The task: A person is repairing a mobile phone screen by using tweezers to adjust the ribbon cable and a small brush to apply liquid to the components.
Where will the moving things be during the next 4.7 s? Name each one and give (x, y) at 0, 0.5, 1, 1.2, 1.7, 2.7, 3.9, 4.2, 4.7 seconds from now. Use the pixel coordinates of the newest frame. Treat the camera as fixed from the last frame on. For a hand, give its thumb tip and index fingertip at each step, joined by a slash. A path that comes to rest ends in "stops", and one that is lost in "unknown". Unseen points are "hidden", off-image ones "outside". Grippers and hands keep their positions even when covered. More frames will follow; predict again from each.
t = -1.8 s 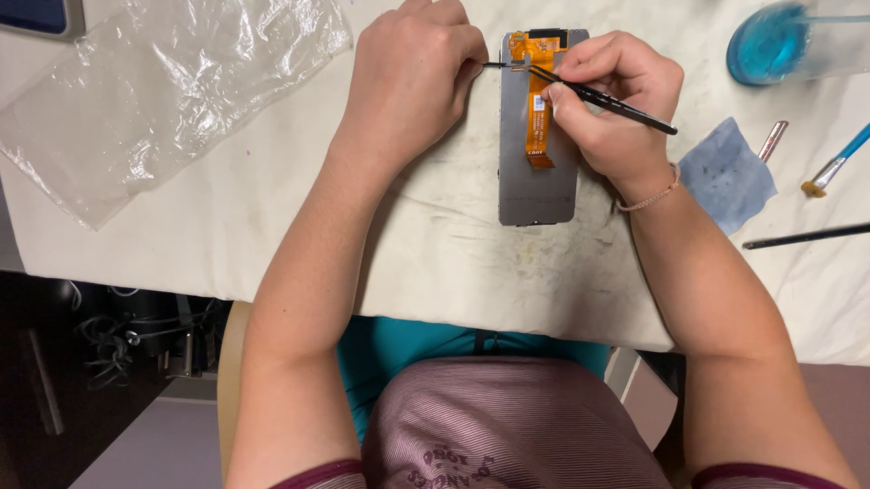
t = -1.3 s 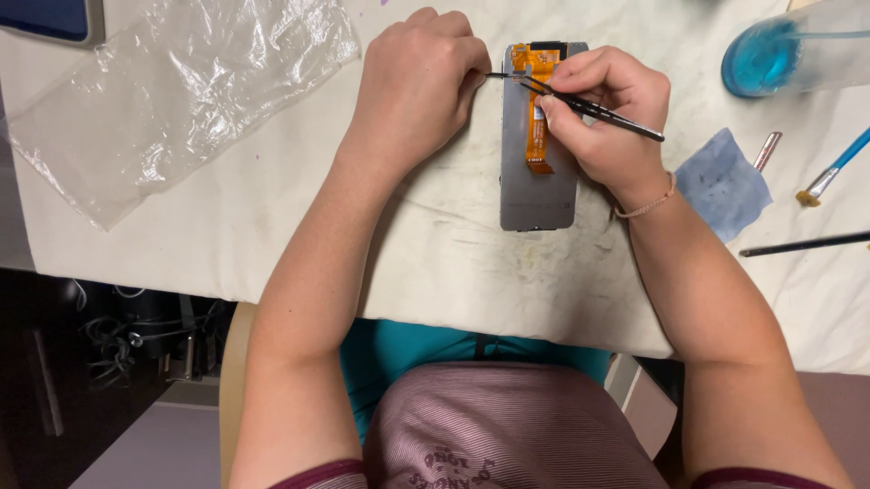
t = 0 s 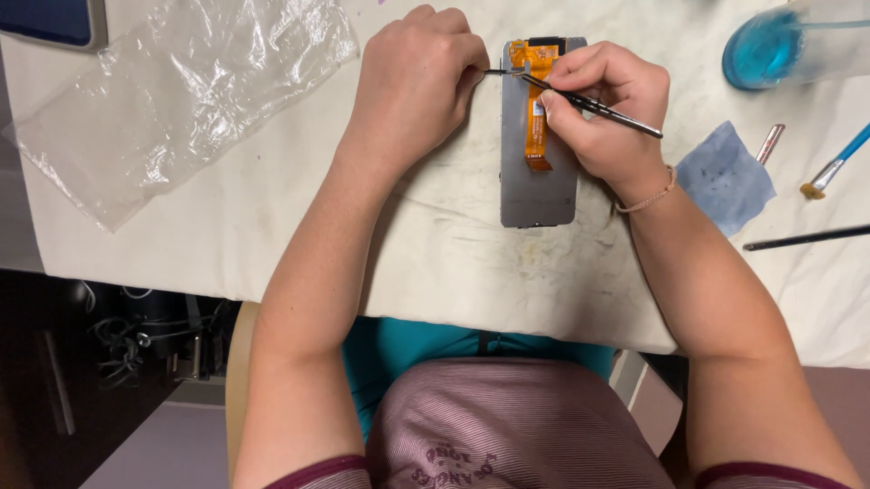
slim dark tweezers: (493, 72) (493, 72) (492, 73) (493, 73) (493, 73) (407, 63) stops
black curved-tip tweezers: (591, 105) (592, 104) (597, 103) (598, 103) (603, 106) (634, 72) (619, 87) stops
left hand: (467, 64)/(468, 79) (469, 64)/(470, 77) (470, 65)/(471, 75) (468, 64)/(469, 76) (469, 64)/(470, 77) (556, 149)/(515, 57) (535, 153)/(532, 73) (541, 166)/(534, 74) (542, 176)/(533, 74)
right hand: (549, 93)/(563, 95) (550, 91)/(568, 95) (552, 89)/(572, 89) (552, 90)/(571, 91) (558, 90)/(573, 91) (594, 44)/(617, 36) (572, 69)/(592, 72) (573, 69)/(598, 76) (574, 65)/(594, 67)

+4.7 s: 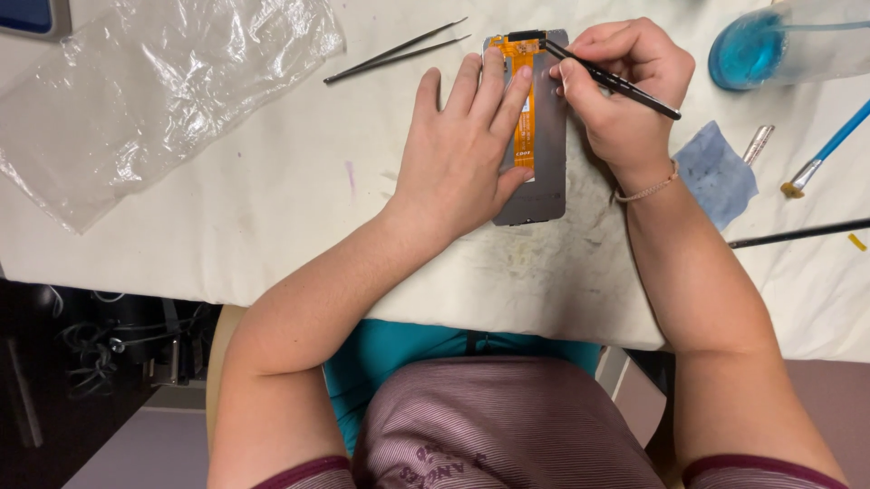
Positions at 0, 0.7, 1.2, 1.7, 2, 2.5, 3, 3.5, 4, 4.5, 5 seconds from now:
black curved-tip tweezers: (610, 80) (609, 79) (606, 85) (599, 85) (599, 87) (599, 81) (597, 83) (596, 87) (595, 87) (603, 76) (575, 69)
right hand: (565, 59)/(586, 61) (562, 59)/(581, 62) (562, 63)/(580, 67) (555, 65)/(575, 73) (555, 67)/(575, 73) (555, 60)/(576, 66) (555, 62)/(577, 70) (553, 67)/(576, 75) (552, 68)/(572, 74) (559, 51)/(582, 55) (529, 54)/(546, 57)

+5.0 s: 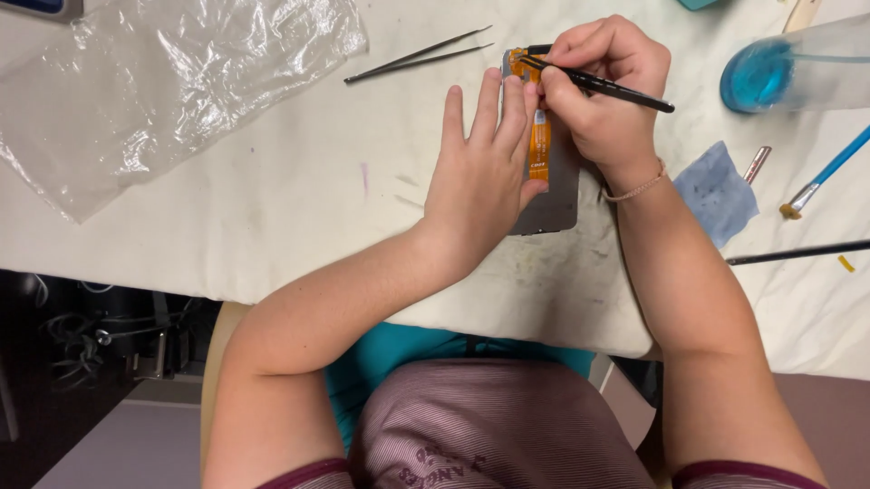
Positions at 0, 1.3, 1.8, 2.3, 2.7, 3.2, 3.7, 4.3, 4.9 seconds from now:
black curved-tip tweezers: (597, 84) (592, 90) (591, 91) (593, 91) (593, 91) (593, 90) (593, 91) (604, 92) (640, 78)
right hand: (551, 67)/(569, 71) (549, 71)/(561, 73) (546, 72)/(563, 78) (548, 73)/(565, 79) (548, 71)/(564, 78) (547, 72)/(560, 71) (551, 74)/(565, 76) (555, 69)/(575, 60) (572, 50)/(599, 53)

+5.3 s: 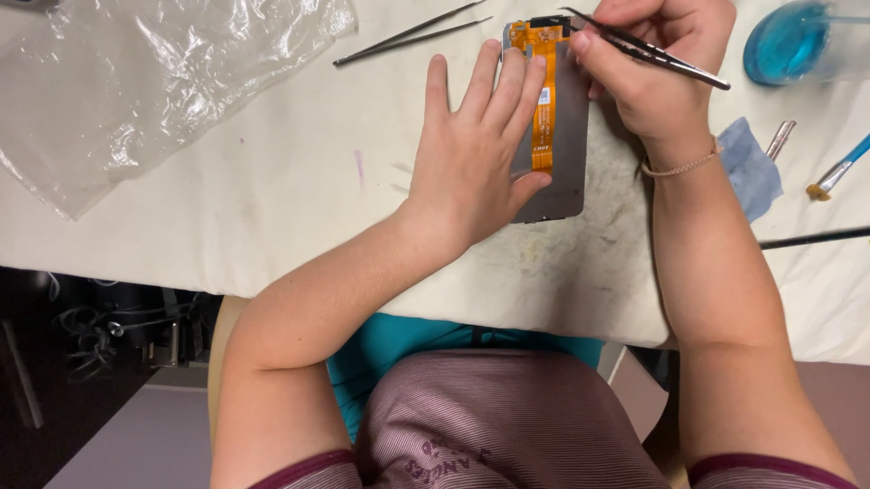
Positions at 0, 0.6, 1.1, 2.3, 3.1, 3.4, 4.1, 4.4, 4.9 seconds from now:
right hand: (574, 32)/(605, 30) (571, 36)/(588, 41) (569, 38)/(588, 45) (573, 40)/(590, 47) (586, 46)/(607, 46) (582, 43)/(602, 58) (582, 36)/(607, 45) (578, 36)/(607, 52) (580, 35)/(615, 47)

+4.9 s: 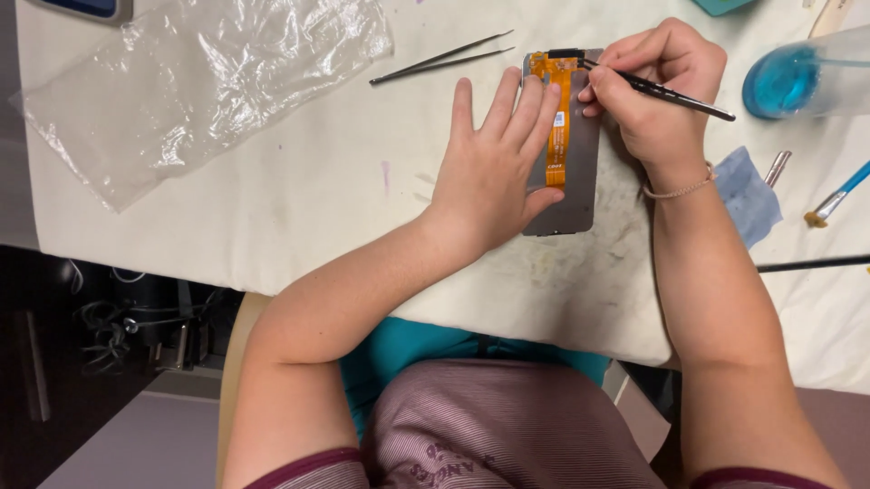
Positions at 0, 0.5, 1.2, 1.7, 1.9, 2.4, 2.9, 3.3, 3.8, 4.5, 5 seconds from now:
black curved-tip tweezers: (657, 90) (655, 95) (660, 115) (866, 173) (861, 135) (866, 146) outside outside stops
phone screen with orange ribbon cable: (560, 143) (560, 143) (560, 143) (560, 143) (560, 143) (560, 143) (588, 124) (590, 118) (585, 128) stops
thin tool with pink glitter handle: (775, 170) (775, 170) (775, 170) (775, 170) (775, 170) (828, 226) outside (755, 84) (656, 43) (639, 40) (600, 47)
left hand: (566, 195)/(554, 85) (566, 194)/(555, 86) (571, 198)/(563, 90) (573, 188)/(532, 111) (584, 184)/(564, 114) (553, 219)/(583, 108) (581, 209)/(586, 101) (578, 209)/(587, 98) (578, 210)/(588, 100) (585, 210)/(587, 101) (586, 212)/(588, 103)
right hand: (595, 66)/(627, 77) (594, 70)/(625, 84) (616, 74)/(640, 71) (863, 133)/(863, 208) (846, 139)/(862, 184) outside outside (669, 46)/(668, 37) (579, 49)/(573, 51) stops

